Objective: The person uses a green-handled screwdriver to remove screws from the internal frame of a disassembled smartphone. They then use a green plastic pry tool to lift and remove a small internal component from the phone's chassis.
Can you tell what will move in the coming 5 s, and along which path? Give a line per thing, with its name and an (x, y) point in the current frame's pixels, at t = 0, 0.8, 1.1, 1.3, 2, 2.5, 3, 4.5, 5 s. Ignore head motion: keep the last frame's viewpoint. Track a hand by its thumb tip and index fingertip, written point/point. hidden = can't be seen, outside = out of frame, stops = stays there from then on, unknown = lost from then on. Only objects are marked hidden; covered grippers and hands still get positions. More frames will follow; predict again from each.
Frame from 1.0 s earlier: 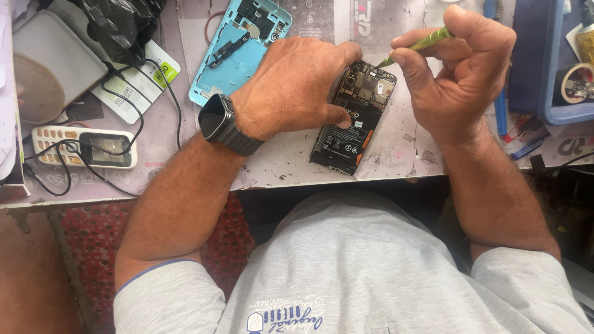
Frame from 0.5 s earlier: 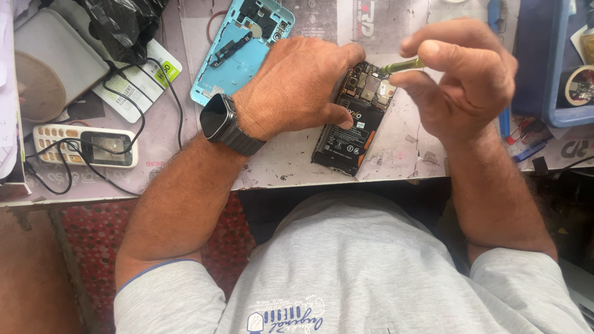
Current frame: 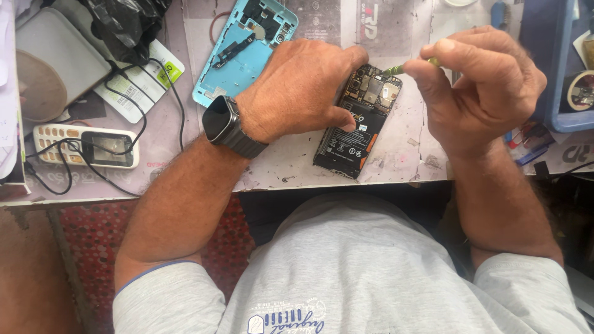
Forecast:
green-handled screwdriver: (408, 68) (402, 71) (405, 69) (406, 69) (403, 65) (391, 63) (394, 68) (403, 70) (400, 71)
left hand: (352, 126)/(356, 68) (351, 126)/(354, 70) (351, 125)/(355, 69) (351, 125)/(355, 69) (346, 124)/(368, 68) (348, 119)/(368, 62) (347, 118)/(370, 65) (348, 125)/(370, 70) (347, 125)/(368, 71)
right hand: (404, 71)/(440, 53) (402, 76)/(416, 62) (410, 72)/(421, 56) (409, 71)/(422, 54) (403, 72)/(414, 57) (401, 58)/(407, 45) (402, 61)/(409, 47) (403, 75)/(414, 58) (405, 74)/(412, 55)

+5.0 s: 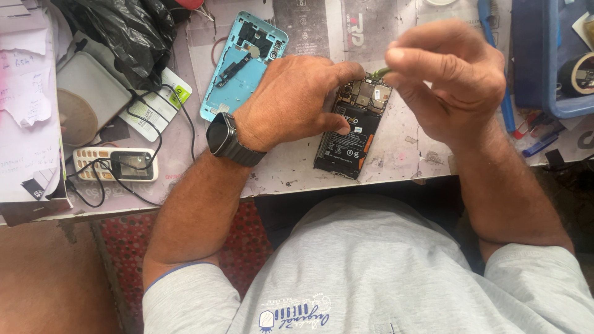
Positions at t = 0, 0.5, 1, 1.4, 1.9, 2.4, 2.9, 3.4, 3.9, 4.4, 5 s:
green-handled screwdriver: (384, 71) (387, 70) (396, 65) (406, 64) (430, 45) (425, 37) (426, 29) (426, 33) (447, 86) (473, 81) (404, 97)
left hand: (346, 127)/(361, 74) (346, 127)/(362, 73) (347, 126)/(361, 72) (359, 99)/(358, 71) (351, 80)/(348, 75) (276, 135)/(270, 138) (259, 134)/(255, 124) (225, 118)/(218, 96) (339, 114)/(345, 83) (349, 136)/(369, 70) (354, 148)/(343, 89)
right hand: (390, 73)/(392, 56) (390, 73)/(395, 56) (398, 58)/(406, 43) (413, 62)/(430, 35) (449, 37)/(472, 10) (444, 28)/(458, 8) (444, 24)/(459, 1) (441, 29)/outside (453, 79)/(474, 60) (447, 86)/(483, 61) (497, 77)/(512, 57)

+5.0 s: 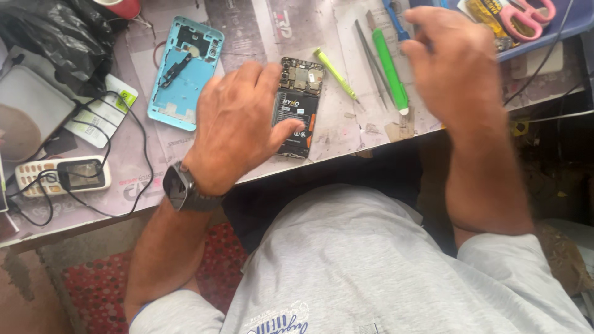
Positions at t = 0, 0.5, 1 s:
green plastic pry tool: (391, 69) (379, 47) (371, 48)
left hand: (300, 126)/(278, 69) (315, 124)/(269, 78) (318, 119)/(263, 74)
right hand: (405, 44)/(410, 24) (381, 68)/(388, 43) (388, 54)/(385, 31)

